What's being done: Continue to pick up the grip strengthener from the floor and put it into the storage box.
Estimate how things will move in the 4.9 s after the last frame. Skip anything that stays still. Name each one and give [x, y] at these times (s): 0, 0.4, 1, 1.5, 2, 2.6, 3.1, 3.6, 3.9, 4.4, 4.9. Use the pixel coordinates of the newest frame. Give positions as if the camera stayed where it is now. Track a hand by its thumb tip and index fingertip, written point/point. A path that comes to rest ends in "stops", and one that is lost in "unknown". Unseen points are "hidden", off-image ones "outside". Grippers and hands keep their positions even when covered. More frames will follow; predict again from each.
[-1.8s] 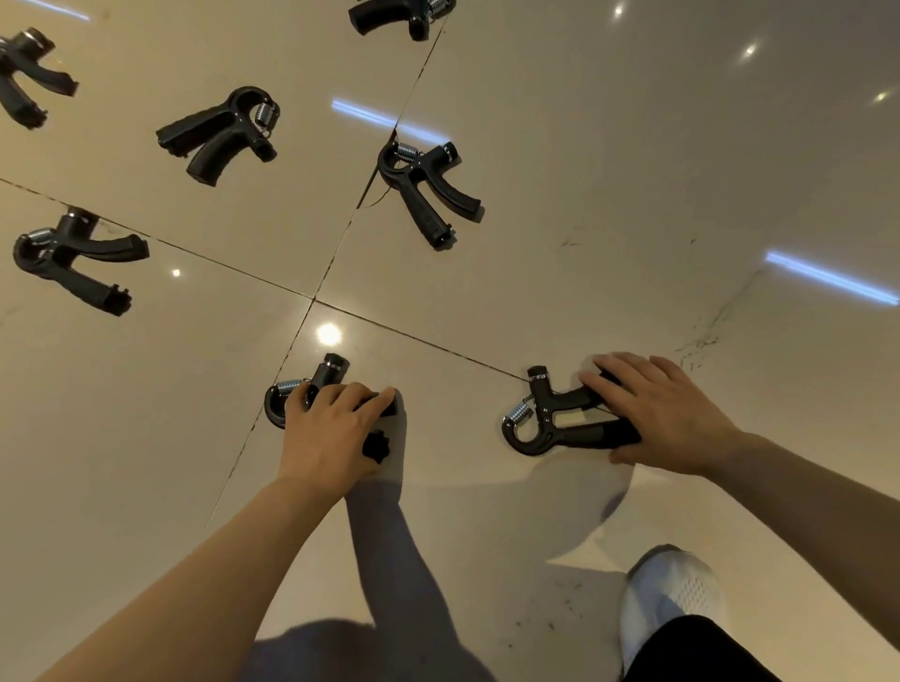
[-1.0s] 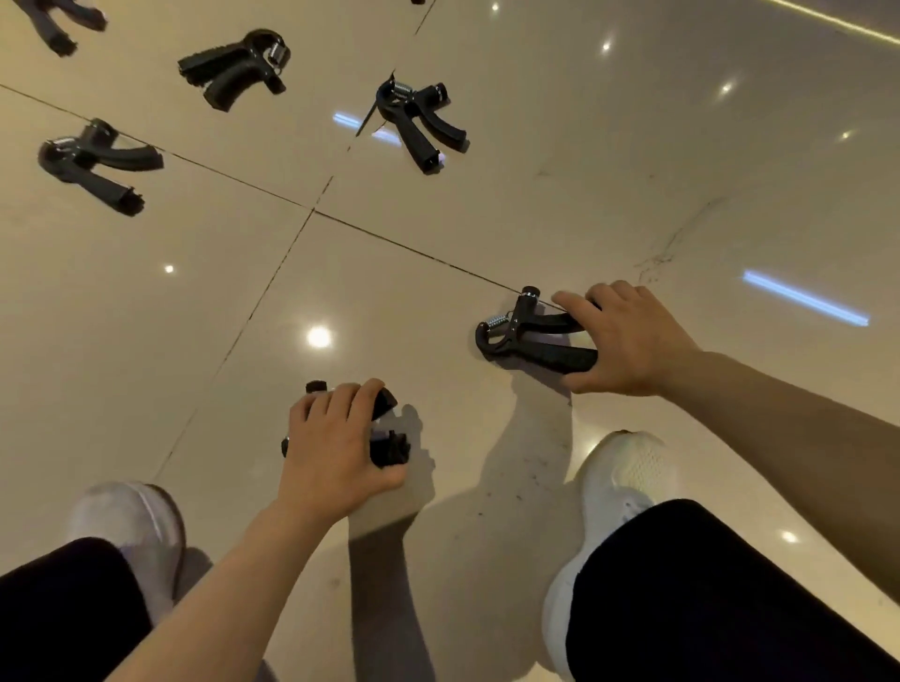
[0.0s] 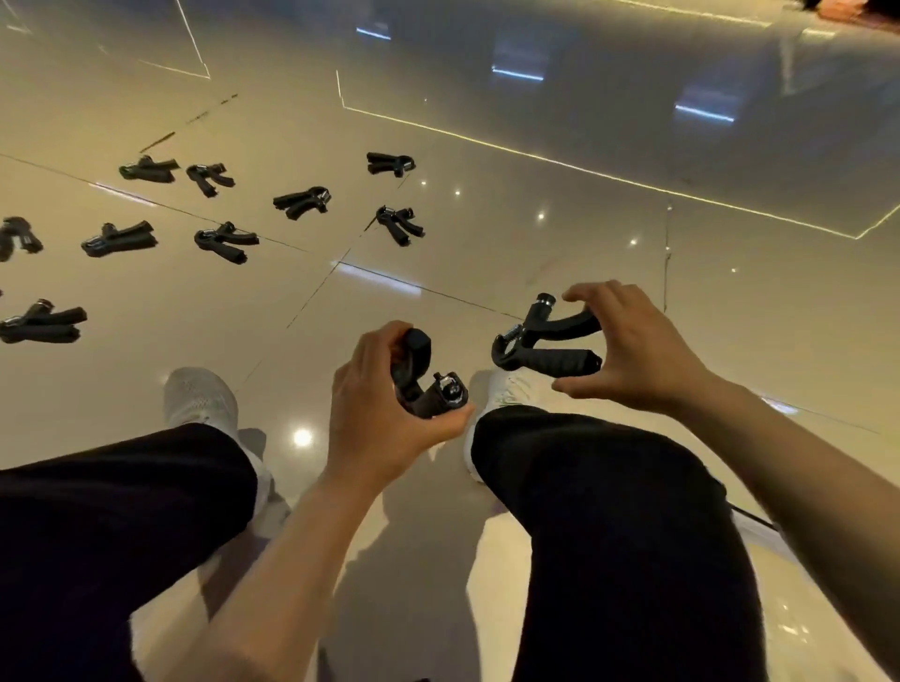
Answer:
black grip strengthener: [422, 380] [734, 525] outside [707, 603] [729, 614] [720, 621] [704, 614] [672, 585] [636, 560] stops
black grip strengthener: [543, 340] [763, 470] outside outside outside outside [689, 678] [692, 681] [702, 595] stops
left hand: [476, 409]/[419, 333] [879, 654]/[740, 395] outside outside/[734, 555] outside/[759, 555] outside/[753, 554] [733, 674]/[738, 546] [696, 664]/[691, 541] [659, 635]/[648, 518] [670, 625]/[665, 504] [666, 622]/[657, 506]
right hand: [551, 387]/[559, 295] [748, 564]/[827, 449] outside/[861, 641] outside outside outside outside/[731, 658] outside/[727, 661] [742, 644]/[741, 592] [736, 648]/[735, 593] [746, 635]/[755, 622]

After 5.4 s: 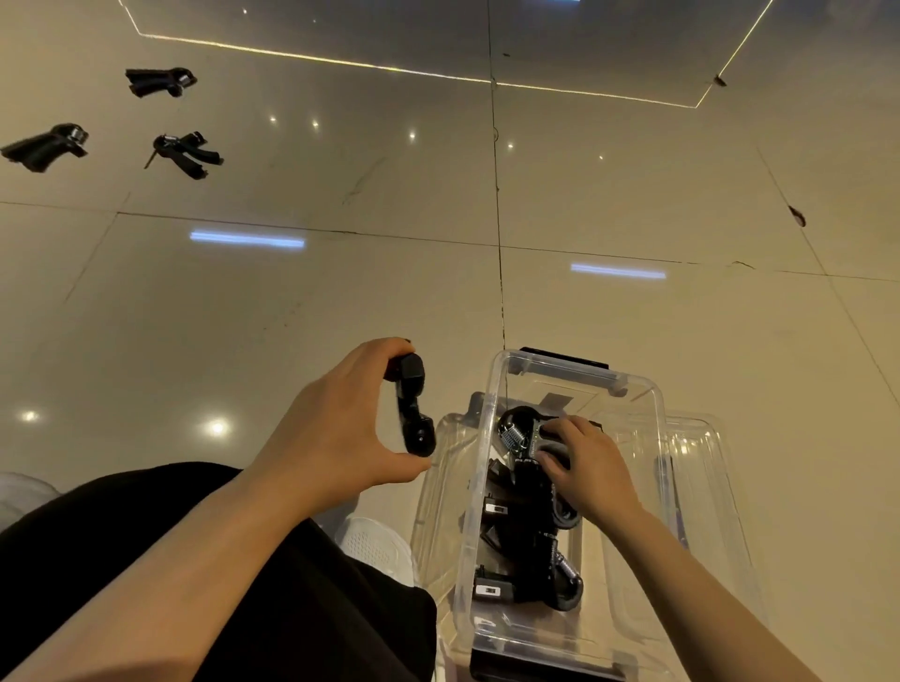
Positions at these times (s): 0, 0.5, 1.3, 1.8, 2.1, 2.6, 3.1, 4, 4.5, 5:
black grip strengthener: [411, 402] [522, 453] [572, 523] [528, 582] [523, 571] [522, 571] [523, 573] hidden hidden hidden
black grip strengthener: [532, 436] [539, 440] [551, 446] [551, 446] [551, 446] [551, 446] [551, 446] hidden hidden hidden
left hand: [439, 457]/[427, 346] [530, 561]/[477, 395] [491, 592]/[509, 466] [515, 608]/[522, 480] [475, 627]/[496, 493] [480, 627]/[486, 478] [480, 618]/[488, 481] outside outside outside
right hand: [535, 451]/[541, 421] [542, 493]/[562, 459] [604, 564]/[612, 546] [558, 599]/[561, 591] [570, 594]/[563, 580] [539, 588]/[534, 543] [546, 569]/[535, 537] outside [3, 188]/[28, 170] [27, 127]/[41, 107]

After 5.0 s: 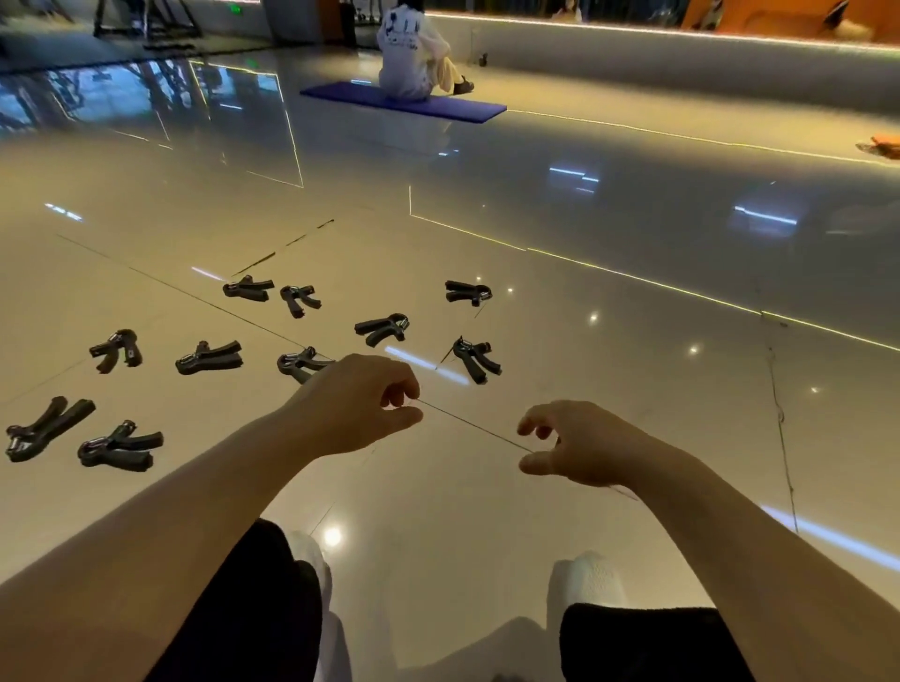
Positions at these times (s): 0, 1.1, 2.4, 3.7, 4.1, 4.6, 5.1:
black grip strengthener: [475, 359] [475, 359] [495, 334] [493, 329] [494, 334] [497, 339] [514, 339]
black grip strengthener: [468, 293] [468, 293] [468, 293] [458, 309] [452, 337] [452, 329] [435, 317]
left hand: [424, 408]/[420, 391] [397, 263]/[396, 255] [450, 298]/[450, 288] [460, 323]/[447, 305] [454, 349]/[441, 338] [452, 341]/[441, 319] [438, 337]/[448, 285]
right hand: [514, 461]/[511, 427] [464, 291]/[469, 276] [497, 356]/[507, 345] [487, 340]/[499, 334] [493, 350]/[504, 343] [488, 356]/[507, 348] [517, 371]/[527, 337]

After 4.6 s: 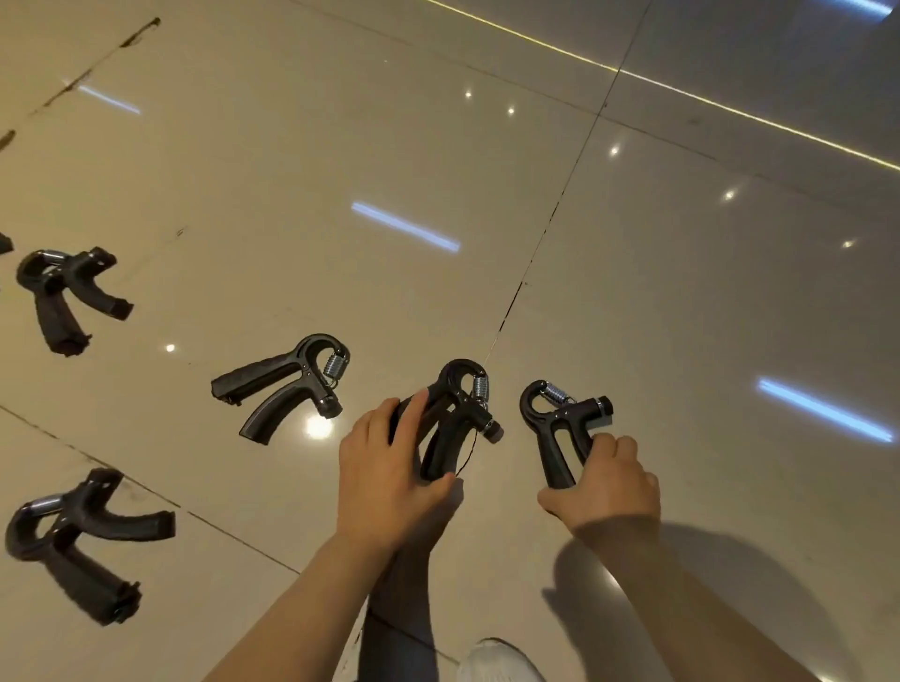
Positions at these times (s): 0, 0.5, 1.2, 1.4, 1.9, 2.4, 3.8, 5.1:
black grip strengthener: [564, 427] outside hidden hidden hidden hidden hidden hidden
black grip strengthener: [453, 415] outside hidden hidden hidden hidden hidden hidden
left hand: [455, 470]/[423, 391] outside unknown
right hand: [544, 484]/[587, 450] outside unknown

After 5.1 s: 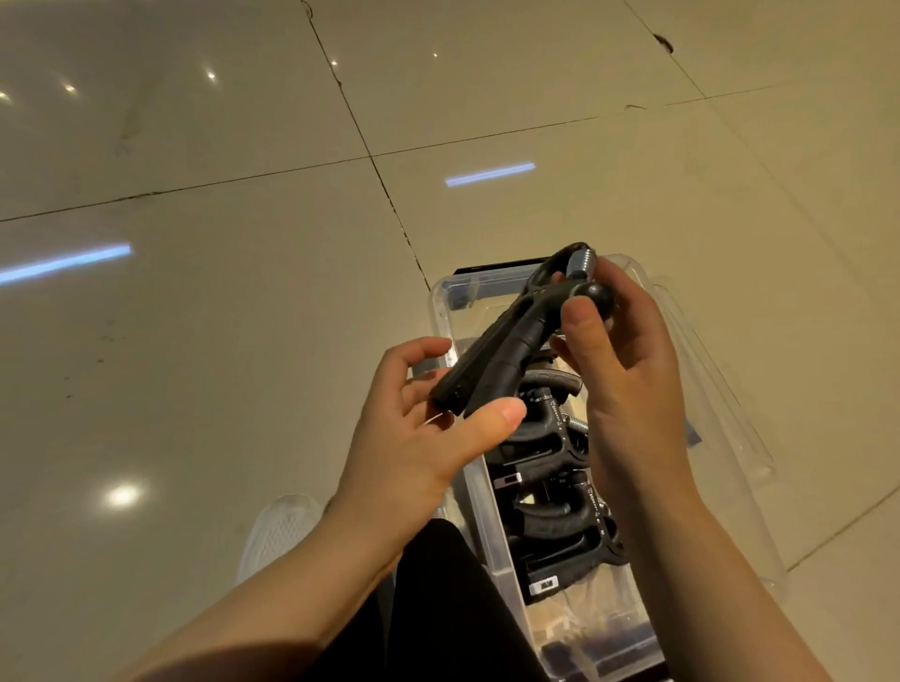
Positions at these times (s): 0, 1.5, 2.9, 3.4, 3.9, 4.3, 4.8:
black grip strengthener: [523, 326] [516, 362] [524, 409] [524, 409] hidden hidden hidden
left hand: [520, 424]/[466, 338] [506, 477]/[484, 372] outside/[594, 432] unknown
right hand: [574, 298]/[583, 255] [518, 388]/[535, 349] outside/[710, 450] unknown

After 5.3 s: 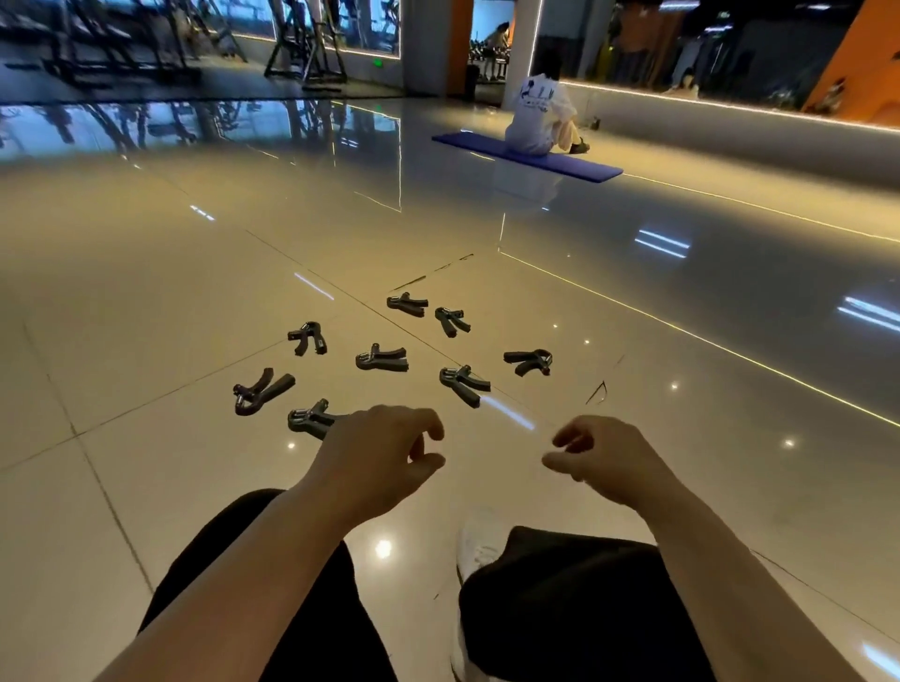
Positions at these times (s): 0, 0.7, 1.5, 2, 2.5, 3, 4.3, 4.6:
black grip strengthener: [314, 419] [314, 419] [314, 419] [311, 417] [312, 425] [311, 428] [333, 416] [362, 409]
black grip strengthener: [262, 391] [262, 391] [262, 391] [261, 389] [257, 418] [262, 423] [268, 429] [304, 417]
left hand: [454, 446]/[452, 424] [322, 360]/[325, 347] [268, 365]/[269, 355] [271, 389]/[267, 368] [263, 416]/[258, 398] [284, 395]/[264, 381] [283, 420]/[270, 392] [323, 417]/[310, 377]
right hand: [536, 454]/[543, 438] [400, 389]/[398, 375] [325, 412]/[331, 398] [324, 431]/[331, 406] [330, 460]/[334, 435] [330, 462]/[336, 433] [340, 435]/[348, 412] [351, 420]/[373, 384]

